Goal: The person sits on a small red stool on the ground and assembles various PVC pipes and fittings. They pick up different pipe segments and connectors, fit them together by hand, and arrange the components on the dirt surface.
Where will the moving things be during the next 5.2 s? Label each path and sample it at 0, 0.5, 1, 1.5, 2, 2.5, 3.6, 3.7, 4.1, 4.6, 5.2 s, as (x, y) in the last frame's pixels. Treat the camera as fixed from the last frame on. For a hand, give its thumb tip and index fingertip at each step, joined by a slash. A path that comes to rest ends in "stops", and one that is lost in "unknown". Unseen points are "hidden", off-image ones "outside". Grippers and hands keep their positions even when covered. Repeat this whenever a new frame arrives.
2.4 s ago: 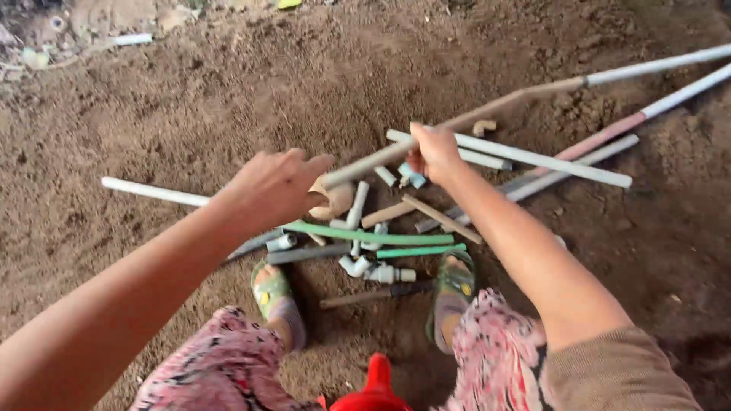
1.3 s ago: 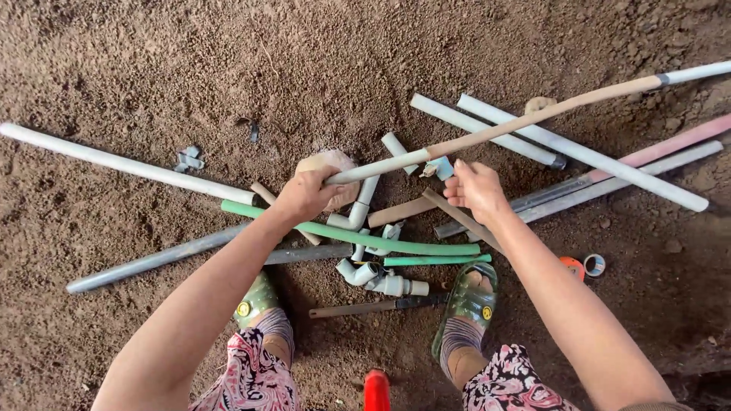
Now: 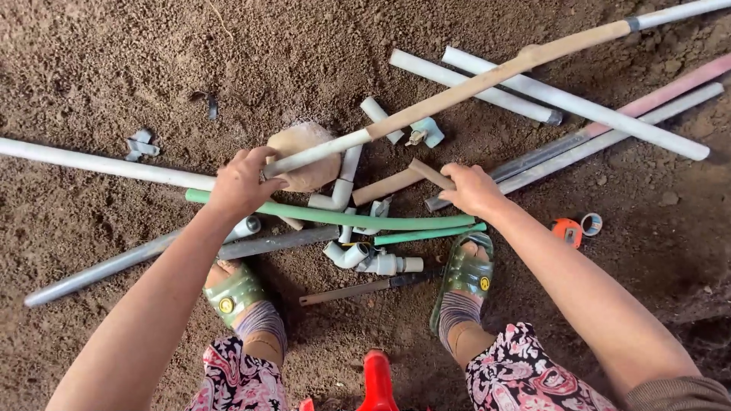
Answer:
long tan pipe: (503, 72) (496, 75) (484, 84) stops
thin brown pipe: (455, 188) (460, 147) stops
long green hose: (329, 217) (329, 217) (329, 217) (329, 217) (322, 227) (315, 237) (321, 237) stops
short gray rubber strip: hidden hidden hidden hidden hidden hidden (384, 146) (383, 147) (374, 176) stops
left hand: (284, 186)/(274, 154) (290, 187)/(278, 155) (278, 172)/(265, 148) (318, 184)/(320, 176) (305, 230)/(303, 221) (307, 244)/(298, 227) (370, 194)/(364, 170) (364, 191)/(364, 184) (348, 212)/(348, 208) (338, 217)/(338, 212) (362, 221)/(360, 206)
right hand: (443, 190)/(444, 172) (399, 197)/(383, 192) (409, 178)/(413, 167) (414, 184)/(411, 179) (384, 237)/(379, 228) (375, 218)/(361, 215) (368, 160)/(372, 170) (363, 166)/(368, 175) (383, 195)/(384, 167) (368, 269)/(368, 272) (372, 199)/(368, 201)

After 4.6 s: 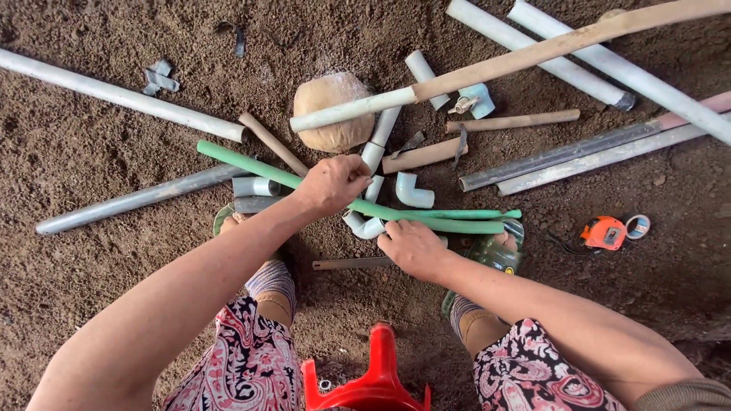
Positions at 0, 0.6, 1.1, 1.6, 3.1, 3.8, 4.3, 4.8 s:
long green hose: (348, 202) (348, 202) (348, 202) (339, 216) (339, 225) stops
dark rubber strip: (461, 143) (461, 143) (461, 143) (461, 143) (462, 143) (510, 125) stops
twisted gray rubber strip: hidden (408, 178) (409, 178) (439, 168) hidden (468, 149) (482, 127) (482, 127)
left hand: (368, 182)/(368, 177) (396, 190)/(394, 173) (382, 200)/(376, 195) (339, 224)/(326, 209) (333, 210)/(329, 198) (332, 211)/(329, 199) (336, 208)/(332, 193) (327, 212)/(322, 198)
right hand: (392, 241)/(391, 244) (410, 167)/(404, 169) (421, 177)/(411, 167) (413, 231)/(405, 213) (465, 162)/(470, 158) (462, 149)/(467, 138) (406, 166)/(396, 160) (422, 189)/(424, 180)

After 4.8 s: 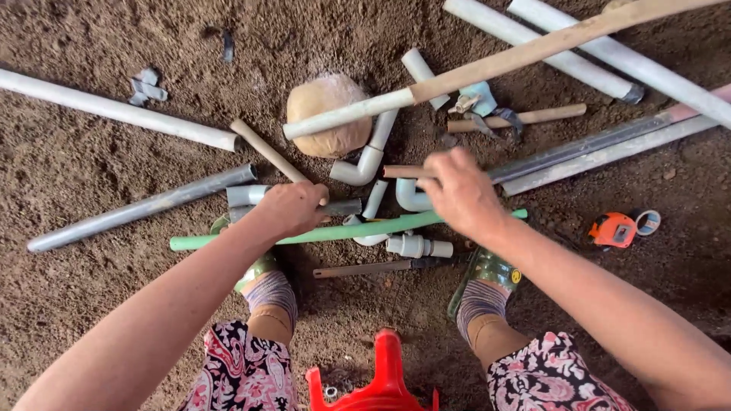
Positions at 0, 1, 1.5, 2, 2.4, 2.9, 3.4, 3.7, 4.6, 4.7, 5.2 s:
long tan pipe: (554, 43) (554, 43) (585, 28) (589, 26) (590, 29) (604, 27) (598, 27) stops
short white pipe: (348, 113) (348, 113) (353, 111) (360, 101) (365, 106) (382, 100) stops
saw blade with taped handle: (388, 266) (378, 278) (411, 197) (434, 165) (432, 157) (420, 194) (424, 188) stops
short gray rubber strip: (437, 144) (437, 144) (437, 144) (437, 144) (437, 144) (437, 144) (437, 144) (437, 144) (437, 144) (437, 144) (456, 137)
left hand: (326, 217)/(320, 203) (331, 182)/(316, 180) (309, 134)/(292, 126) (318, 126)/(301, 118) (321, 131)/(307, 121) (327, 139)/(320, 118) (315, 126)/(306, 109) (316, 118)/(311, 104) (348, 144)/(348, 136) (348, 149)/(348, 139) (349, 160)/(347, 152)
right hand: (424, 191)/(425, 181) (443, 259)/(446, 256) (448, 235)/(447, 224) (448, 214)/(454, 208) (441, 201)/(445, 197) (445, 214)/(449, 203) (489, 151)/(490, 143) (495, 135)/(512, 109) (468, 143)/(464, 127) (461, 149)/(455, 134) (454, 149)/(449, 142)

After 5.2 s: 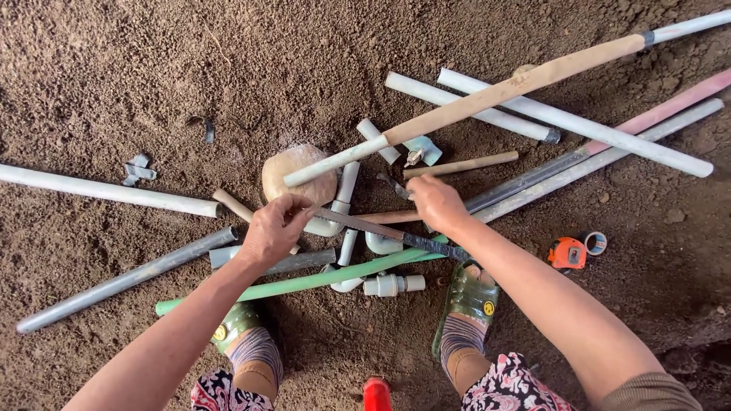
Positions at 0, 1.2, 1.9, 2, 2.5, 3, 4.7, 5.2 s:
short gray rubber strip: (397, 187) (358, 214) (353, 222) (362, 223) (346, 231) (360, 228) hidden hidden
left hand: (316, 216)/(314, 208) (363, 222)/(360, 211) (364, 228)/(366, 215) (369, 219)/(370, 210) (355, 209)/(361, 211) (372, 212)/(369, 214) outside (168, 178)/(150, 169)
right hand: (413, 196)/(408, 190) (362, 209)/(359, 206) (362, 217)/(364, 209) (370, 216)/(371, 210) (362, 224)/(349, 216) (378, 213)/(375, 208) (400, 276)/(405, 274) (463, 233)/(465, 236)

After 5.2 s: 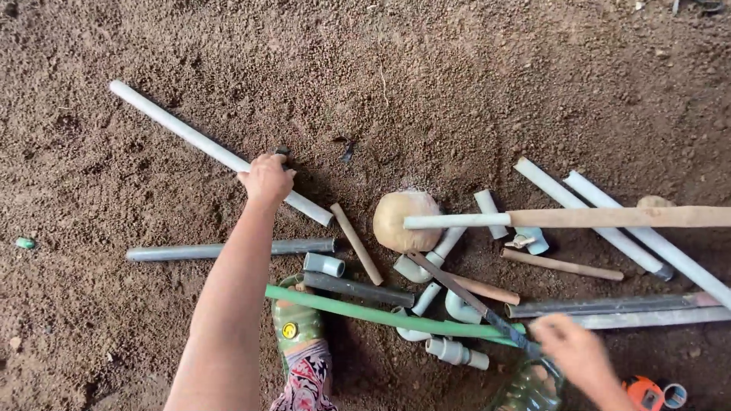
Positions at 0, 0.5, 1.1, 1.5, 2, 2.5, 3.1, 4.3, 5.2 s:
saw blade with taped handle: (468, 299) (468, 299) (468, 299) (468, 299) (468, 299) (468, 299) (468, 299) (468, 299) (504, 316)
coiled gray rubber strip: (281, 160) (412, 197) (518, 291) (510, 275) (513, 259) (452, 282) (469, 263) (389, 192) hidden
left hand: (294, 171)/(282, 158) (397, 180)/(399, 165) (499, 270)/(497, 260) (497, 269)/(482, 251) (465, 247)/(462, 245) (462, 261)/(452, 272) (421, 226)/(424, 229) (386, 170)/(383, 173) (391, 205)/(394, 211)
right hand: (536, 329)/(534, 333) (542, 273)/(537, 270) (496, 293)/(492, 283) (516, 287)/(503, 285) (546, 277)/(528, 288) (504, 290)/(502, 252) (477, 286)/(472, 292) (499, 296)/(507, 314) (506, 303)/(508, 283)

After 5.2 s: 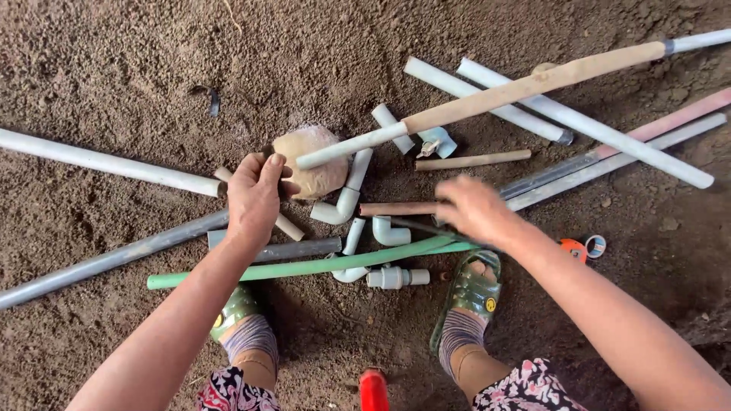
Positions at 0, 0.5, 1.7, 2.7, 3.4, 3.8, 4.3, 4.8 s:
long tan pipe: (533, 85) (530, 94) (539, 107) (526, 111) stops
short white pipe: (352, 145) (362, 150) (306, 179) (328, 167) (215, 143) stops
left hand: (276, 154)/(284, 161) (315, 179)/(315, 158) (259, 205)/(257, 180) (282, 197)/(280, 177) (162, 202)/(182, 179) (214, 190)/(204, 172) (246, 201)/(241, 179) (276, 211)/(272, 188)
right hand: (436, 217)/(433, 197) (433, 137)/(417, 123) (439, 158)/(423, 146) (417, 170)/(401, 148) (432, 171)/(418, 146) (425, 172)/(416, 143) (512, 166)/(517, 150) (528, 163)/(533, 150)

